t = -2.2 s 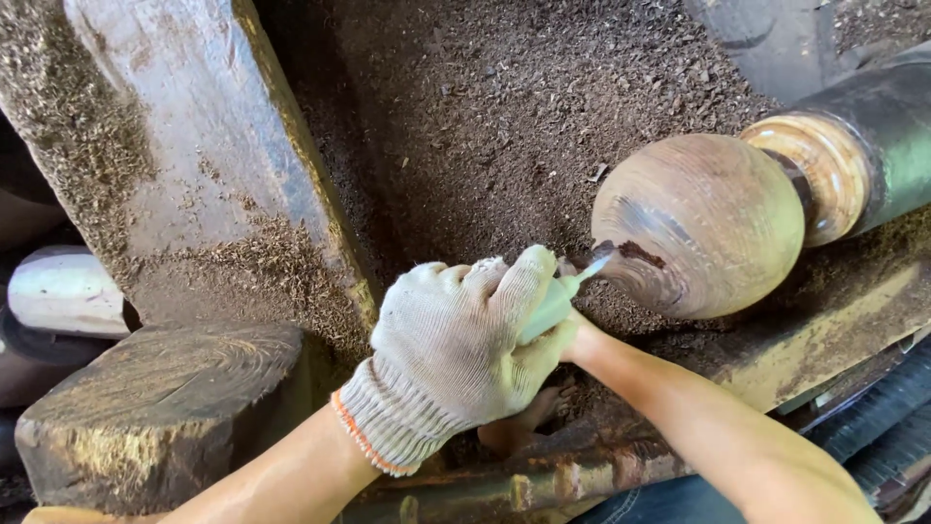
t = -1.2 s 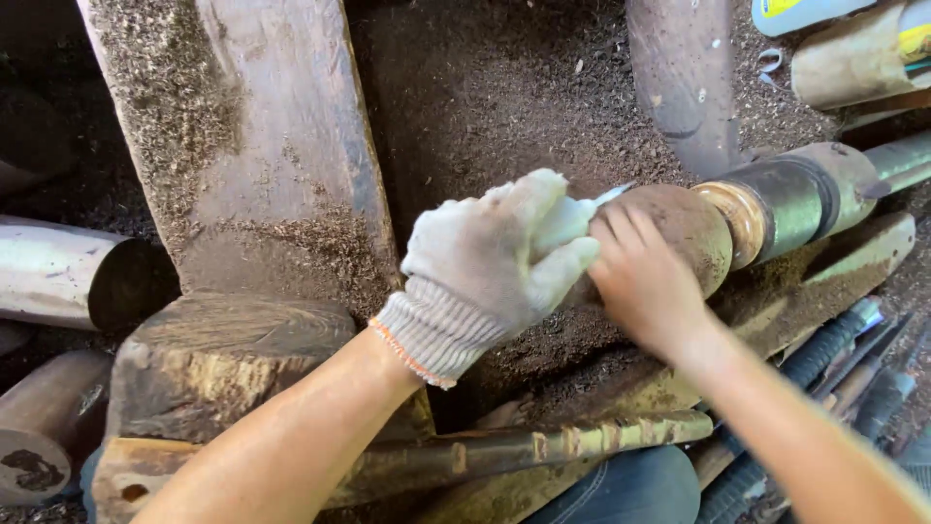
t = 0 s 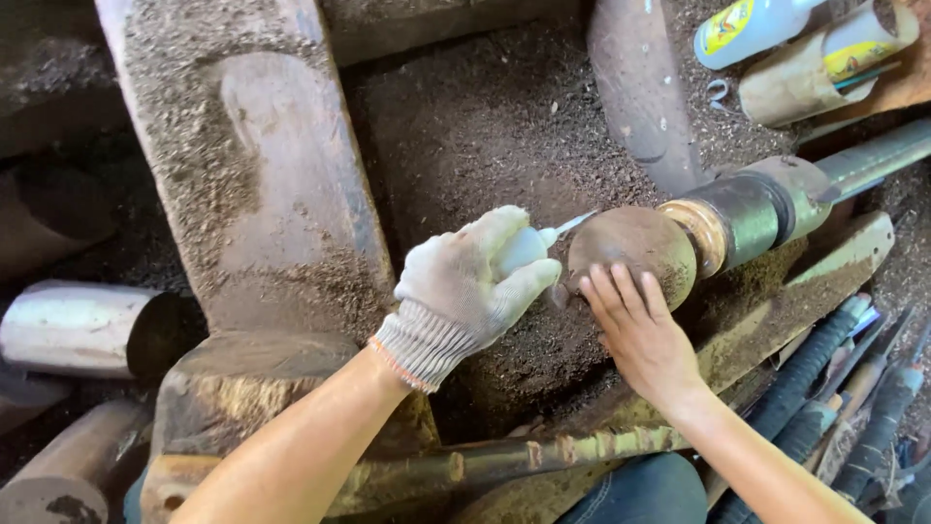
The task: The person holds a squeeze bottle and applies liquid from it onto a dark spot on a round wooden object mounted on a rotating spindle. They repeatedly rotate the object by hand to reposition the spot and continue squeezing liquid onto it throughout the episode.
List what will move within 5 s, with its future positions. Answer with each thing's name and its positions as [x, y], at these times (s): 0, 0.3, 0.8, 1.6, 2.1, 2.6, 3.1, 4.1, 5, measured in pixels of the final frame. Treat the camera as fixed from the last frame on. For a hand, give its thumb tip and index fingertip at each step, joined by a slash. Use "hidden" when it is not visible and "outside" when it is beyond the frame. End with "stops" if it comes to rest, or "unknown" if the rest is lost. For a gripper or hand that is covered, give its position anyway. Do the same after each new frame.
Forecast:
small squeeze bottle with nozzle: [521, 250] [520, 257] [538, 269] [548, 280] [579, 298] [579, 303] [577, 305] [580, 314] [573, 310]
round wooden vase: [633, 259] [623, 266] [634, 249] [640, 247] [636, 247] [630, 244] [629, 244] [621, 247] [613, 244]
left hand: [553, 272]/[521, 222] [555, 274]/[526, 224] [571, 291]/[544, 239] [577, 300]/[555, 256] [605, 319]/[584, 267] [606, 324]/[585, 272] [605, 324]/[582, 276] [603, 332]/[585, 280] [595, 327]/[578, 277]
right hand: [601, 326]/[583, 265] [622, 279]/[632, 192] [692, 201]/[687, 185] [707, 204]/[699, 194] [698, 201]/[688, 193] [692, 198]/[682, 191] [692, 197]/[682, 190] [676, 189]/[676, 171] [675, 191]/[670, 176]

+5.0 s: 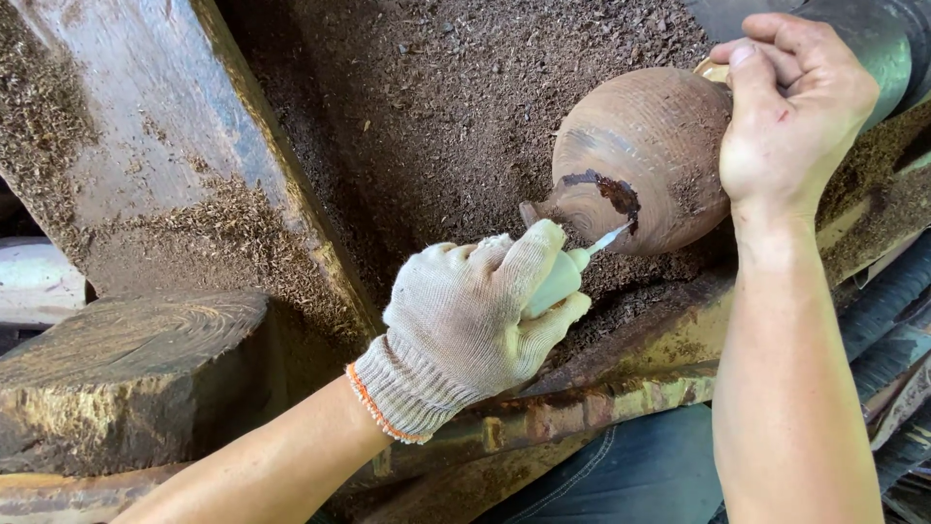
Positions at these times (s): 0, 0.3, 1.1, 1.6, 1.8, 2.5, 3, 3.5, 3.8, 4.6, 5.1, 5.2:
small squeeze bottle with nozzle: [551, 284] [553, 282] [540, 282] [554, 285] [547, 280] [467, 240] [389, 198] [399, 212] [415, 225] [457, 249] [522, 269] [529, 273]
left hand: [586, 307]/[560, 234] [589, 306]/[558, 231] [574, 308]/[547, 240] [580, 304]/[556, 235] [568, 300]/[539, 252] [510, 260]/[462, 231] [453, 224]/[390, 151] [463, 239]/[407, 147] [485, 257]/[419, 150] [515, 280]/[476, 177] [566, 292]/[530, 210] [572, 299]/[538, 225]
right hand: [754, 61]/[747, 35] [754, 58]/[746, 29] [843, 93]/[830, 66] [530, 328]/[520, 316] [524, 307]/[507, 288] [555, 336]/[543, 311] [592, 199]/[610, 168] [584, 213]/[640, 162] [577, 216]/[597, 176] [727, 91]/[748, 36] [780, 54]/[801, 2] [776, 53]/[799, 4]

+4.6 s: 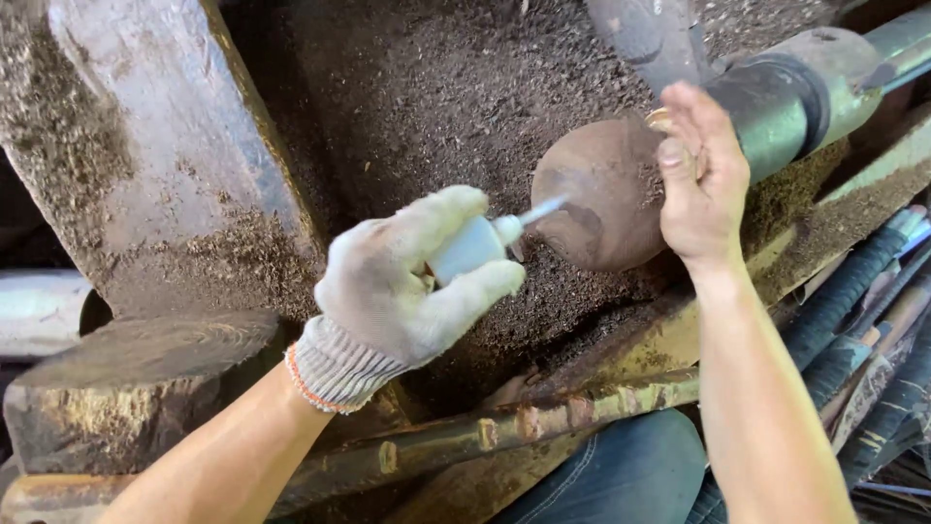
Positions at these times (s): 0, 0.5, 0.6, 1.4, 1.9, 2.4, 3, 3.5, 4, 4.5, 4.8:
small squeeze bottle with nozzle: [467, 250] [512, 272] [518, 276] [524, 289] [521, 292] [514, 289] [489, 302] [418, 225] [435, 227] [425, 223] [422, 224]
left hand: [513, 272]/[481, 198] [548, 290]/[517, 226] [553, 296]/[525, 237] [554, 308]/[530, 250] [552, 310]/[531, 257] [543, 308]/[522, 255] [521, 317]/[489, 259] [465, 237]/[424, 191] [481, 242]/[433, 177] [471, 251]/[434, 183] [470, 246]/[429, 174]
right hand: [657, 140]/[669, 102] [693, 115]/[703, 80] [691, 114]/[702, 80] [684, 111]/[699, 81] [679, 106]/[689, 78] [705, 197]/[717, 187] [506, 339]/[496, 325] [532, 341]/[525, 324] [569, 237]/[565, 216] [574, 248]/[570, 224] [552, 238]/[572, 196]

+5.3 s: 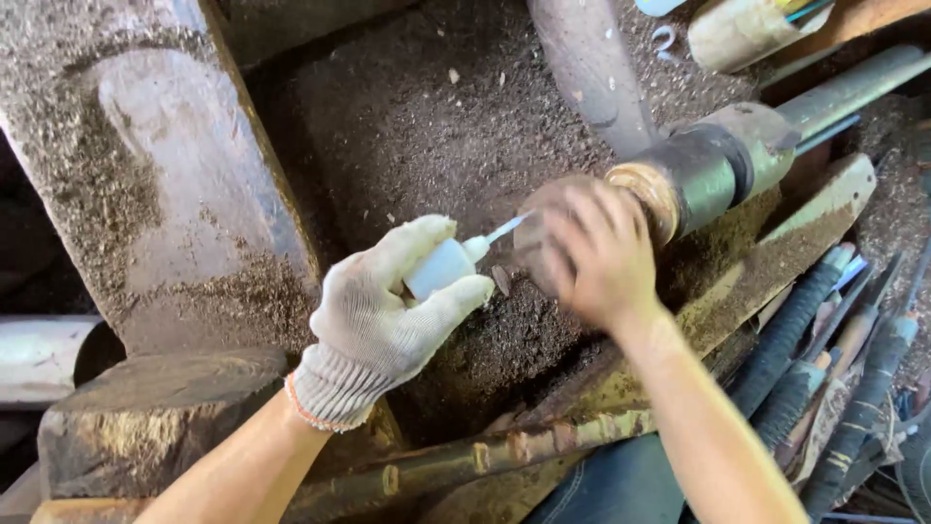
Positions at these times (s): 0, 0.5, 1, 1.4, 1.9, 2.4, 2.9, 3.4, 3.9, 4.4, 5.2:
small squeeze bottle with nozzle: [439, 269] [439, 267] [509, 314] [512, 306] [511, 307] [506, 300] [510, 313] [518, 322] [511, 314] [506, 303] [486, 314]
left hand: [479, 286]/[451, 228] [484, 284]/[449, 220] [543, 332]/[521, 277] [542, 324]/[517, 268] [541, 325]/[516, 274] [537, 319]/[510, 262] [538, 329]/[513, 285] [543, 338]/[529, 298] [540, 333]/[518, 283] [538, 321]/[511, 265] [520, 327]/[496, 284]
right hand: [546, 238]/[553, 205] [547, 228]/[564, 193] [675, 206]/[665, 182] [605, 170]/[600, 158] [609, 167]/[603, 153] [613, 167]/[605, 153] [613, 166]/[605, 151] [613, 164]/[605, 149] [616, 164]/[607, 150] [620, 167]/[607, 154] [595, 122]/[594, 139]

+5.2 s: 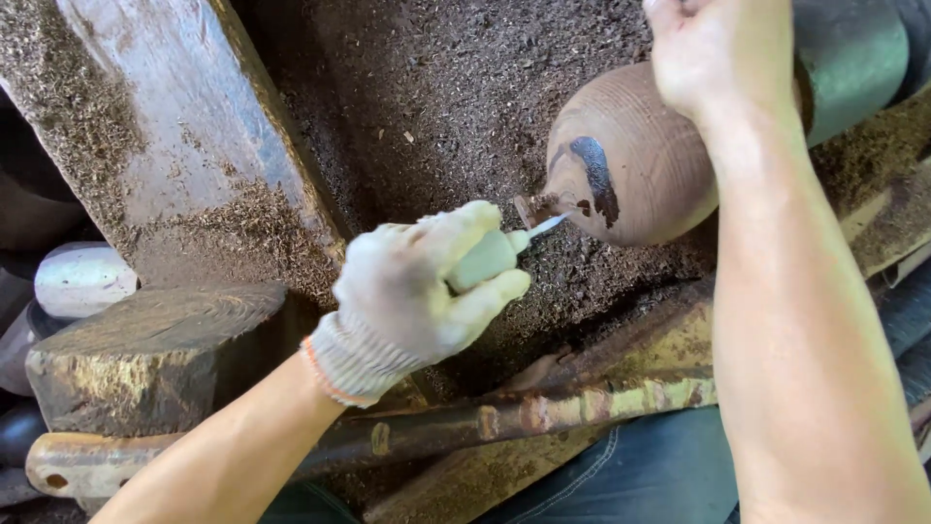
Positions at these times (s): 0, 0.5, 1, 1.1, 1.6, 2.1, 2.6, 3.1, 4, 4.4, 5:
small squeeze bottle with nozzle: [482, 261] [405, 214] [431, 230] [442, 241] [459, 246] [483, 238] [496, 243] [502, 244] [509, 254] [500, 255] [365, 212]
left hand: [524, 278]/[496, 222] [450, 233]/[419, 157] [475, 254]/[439, 180] [484, 264]/[457, 202] [502, 269]/[477, 224] [520, 255]/[493, 207] [535, 262]/[508, 207] [542, 266]/[513, 208] [541, 274]/[524, 210] [529, 275]/[508, 206] [416, 243]/[348, 144]
right hand: outside/[672, 13] [543, 272]/[543, 210] [585, 324]/[592, 280] [587, 314]/[590, 277] [557, 318]/[555, 281] [534, 323]/[538, 284] [531, 325]/[537, 284] [532, 326]/[538, 286] [529, 324]/[530, 300] [530, 327]/[531, 297] [574, 288]/[539, 275]

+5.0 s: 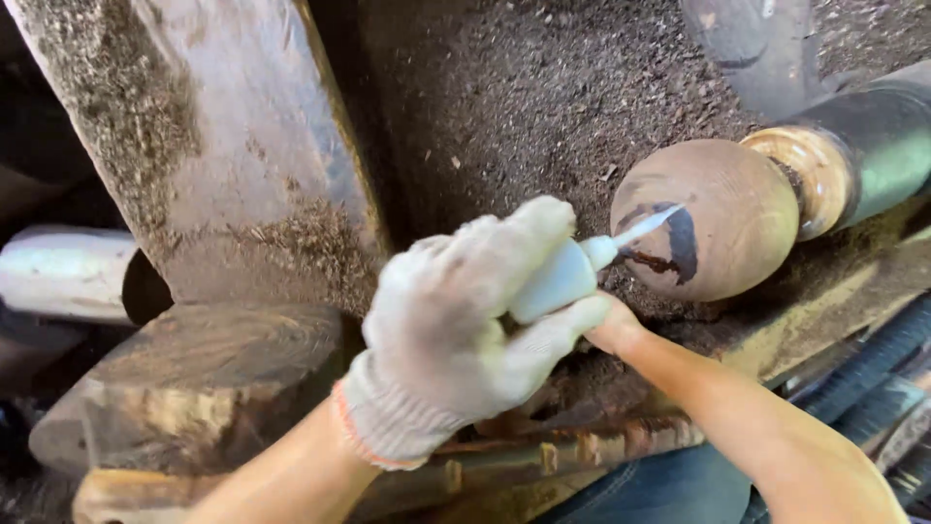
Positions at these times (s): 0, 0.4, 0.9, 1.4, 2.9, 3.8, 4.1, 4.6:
small squeeze bottle with nozzle: [553, 279] [511, 265] [512, 277] [525, 284] [567, 308] [560, 303] [551, 302] [543, 304]
round wooden vase: [704, 220] [704, 220] [698, 239] [692, 243] [682, 229] stops
left hand: [596, 313]/[554, 217] [561, 293]/[513, 211] [555, 308]/[511, 221] [570, 318]/[526, 225] [595, 334]/[580, 277] [588, 329]/[573, 272] [580, 327]/[561, 270] [563, 318]/[546, 273]
right hand: [576, 326]/[544, 310] [548, 358]/[529, 339] [598, 288]/[594, 265] [647, 317]/[619, 265] [659, 393]/[665, 377] [659, 389]/[665, 373] [551, 405]/[524, 375] [480, 368]/[470, 348]

